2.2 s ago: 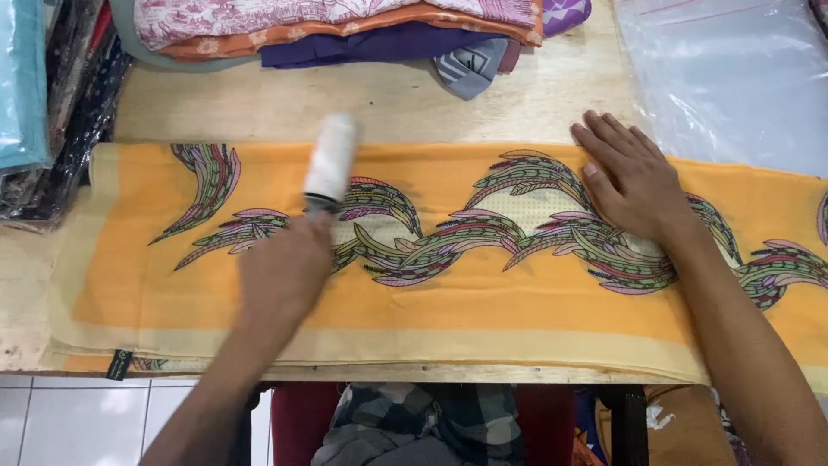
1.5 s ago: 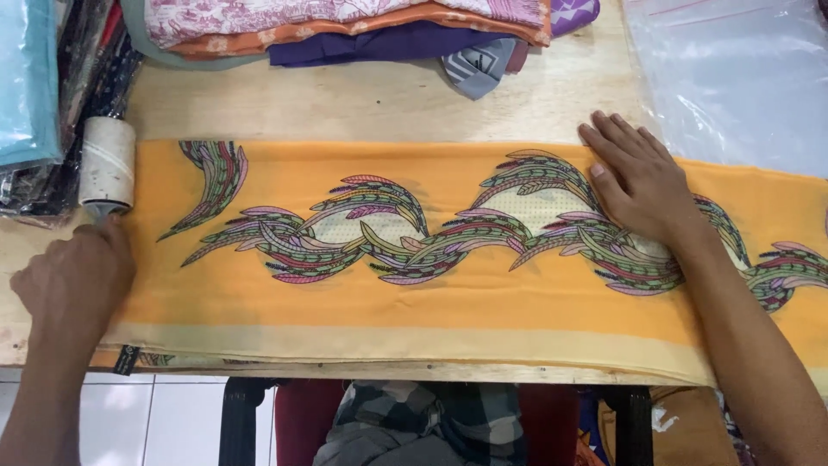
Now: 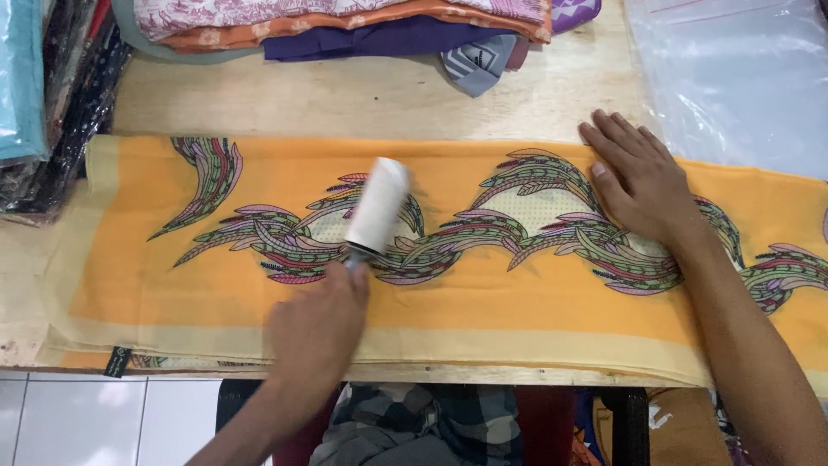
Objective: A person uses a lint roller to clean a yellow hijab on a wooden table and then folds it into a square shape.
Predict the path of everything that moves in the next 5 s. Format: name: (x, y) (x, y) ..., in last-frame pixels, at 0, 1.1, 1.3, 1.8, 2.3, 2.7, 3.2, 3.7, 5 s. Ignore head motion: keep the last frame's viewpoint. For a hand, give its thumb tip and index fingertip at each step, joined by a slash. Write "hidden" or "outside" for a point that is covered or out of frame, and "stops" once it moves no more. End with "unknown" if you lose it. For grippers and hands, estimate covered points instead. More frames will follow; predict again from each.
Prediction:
white lint roller: (375, 217) (69, 245) (140, 233) (454, 309) (311, 281) (124, 286) (8, 326) (441, 323) (92, 332)
left hand: (365, 273)/(339, 295) (74, 301)/(67, 345) (151, 303)/(143, 337) (437, 365)/(407, 378) (306, 341)/(285, 370) (131, 336)/(130, 377) (30, 370)/(43, 405) (424, 386)/(399, 397) (96, 378)/(111, 425)

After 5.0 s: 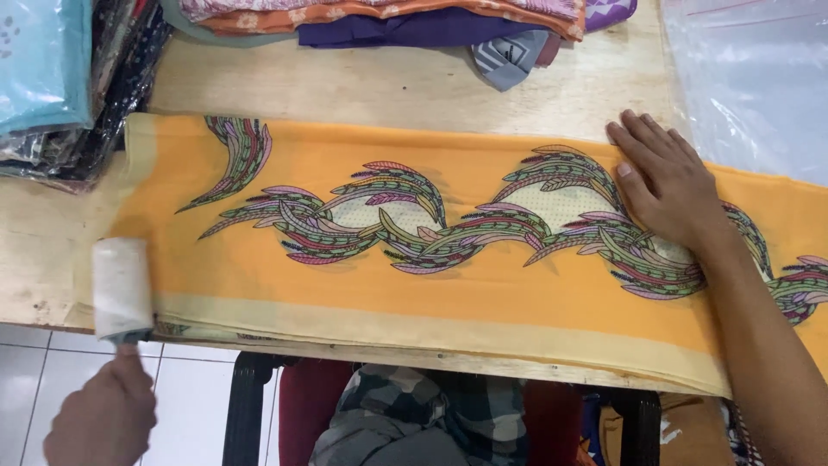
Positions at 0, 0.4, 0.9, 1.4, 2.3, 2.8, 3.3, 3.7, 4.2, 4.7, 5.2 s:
white lint roller: (123, 300) (79, 298) (407, 234) (246, 204) (243, 246) (81, 278) (333, 265) (459, 313) (284, 289) (107, 317) (455, 310)
left hand: (124, 344)/(134, 391) (101, 340)/(120, 385) (395, 292)/(366, 312) (245, 259)/(229, 291) (235, 310)/(222, 335) (90, 327)/(90, 363) (326, 353)/(317, 353) (446, 374)/(423, 387) (282, 350)/(294, 376) (104, 363)/(149, 405) (431, 404)/(428, 389)

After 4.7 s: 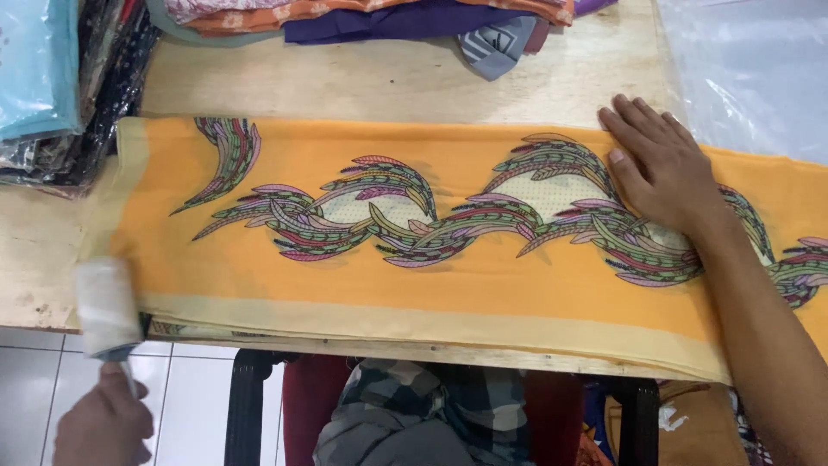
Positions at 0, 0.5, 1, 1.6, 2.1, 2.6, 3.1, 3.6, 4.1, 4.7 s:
white lint roller: (109, 318) (452, 304) (516, 324) (240, 297) (135, 321) (302, 233) (538, 193) (415, 158) (227, 149) (141, 133)
left hand: (107, 364)/(153, 404) (428, 397)/(427, 382) (494, 382)/(474, 392) (232, 351)/(260, 388) (107, 378)/(132, 402) (309, 330)/(313, 319) (525, 240)/(497, 263) (408, 205)/(391, 240) (228, 190)/(225, 229) (154, 196)/(157, 230)

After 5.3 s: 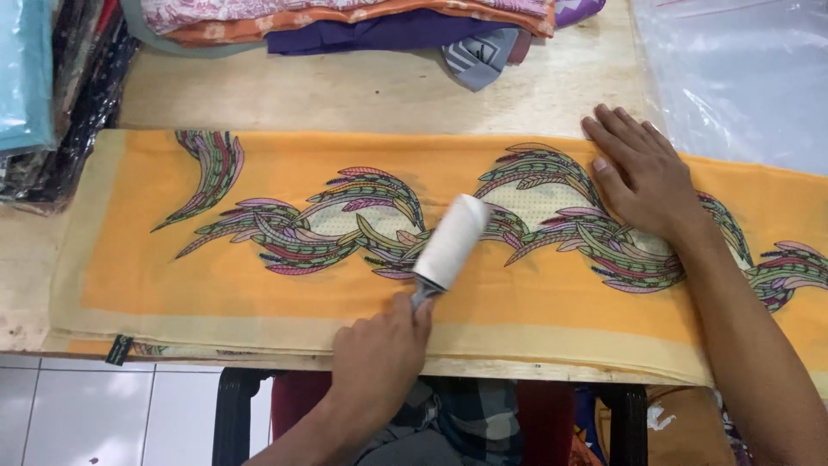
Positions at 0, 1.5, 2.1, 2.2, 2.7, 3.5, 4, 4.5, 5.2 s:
white lint roller: (446, 252) hidden (423, 58) (424, 62) (431, 72) stops
right hand: (595, 159)/(584, 118) (593, 158)/(582, 117) (590, 163)/(580, 121) (588, 162)/(580, 122) (543, 225)/(550, 164) (534, 233)/(540, 173) (528, 241)/(534, 176) (523, 253)/(529, 191) outside

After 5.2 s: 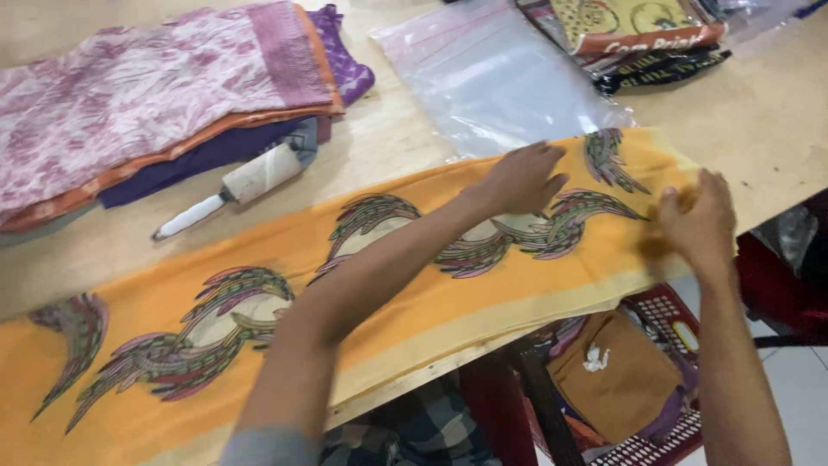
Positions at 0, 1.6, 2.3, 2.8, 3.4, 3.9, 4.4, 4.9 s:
yellow patterned hijab: (375, 300) (414, 266) (331, 273) (289, 298) (274, 311) (276, 318) (251, 331) (236, 333)
left hand: (566, 177)/(562, 158) (562, 12)/(544, 31) (64, 183)/(64, 165) (13, 320)/(28, 295) outside (2, 375)/(7, 394) (8, 424)/outside outside
right hand: (664, 192)/(689, 179) (709, 155)/(743, 111) (36, 417)/(50, 378) outside outside (236, 326)/(225, 299) (373, 263)/(403, 258) (382, 278)/(427, 249)

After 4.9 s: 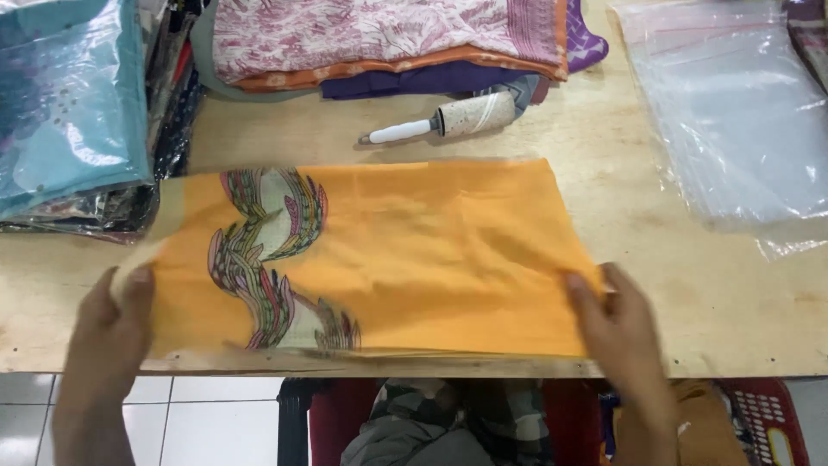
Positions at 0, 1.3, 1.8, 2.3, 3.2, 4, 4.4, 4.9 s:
yellow patterned hijab: (369, 261) (442, 272) stops
left hand: (142, 268)/(159, 292) (257, 303)/(237, 310) (304, 181)/(294, 168) (303, 170)/(291, 165) (330, 240)/(304, 196) (344, 348)/(362, 294) (312, 266)/(297, 229) (352, 169)/(342, 157)
right hand: (570, 276)/(607, 262) (638, 308)/(646, 295) (601, 183)/(599, 163) (600, 168)/(609, 169) (548, 215)/(557, 175) (539, 286)/(554, 237) (506, 236)/(530, 198) (381, 133)/(399, 129)

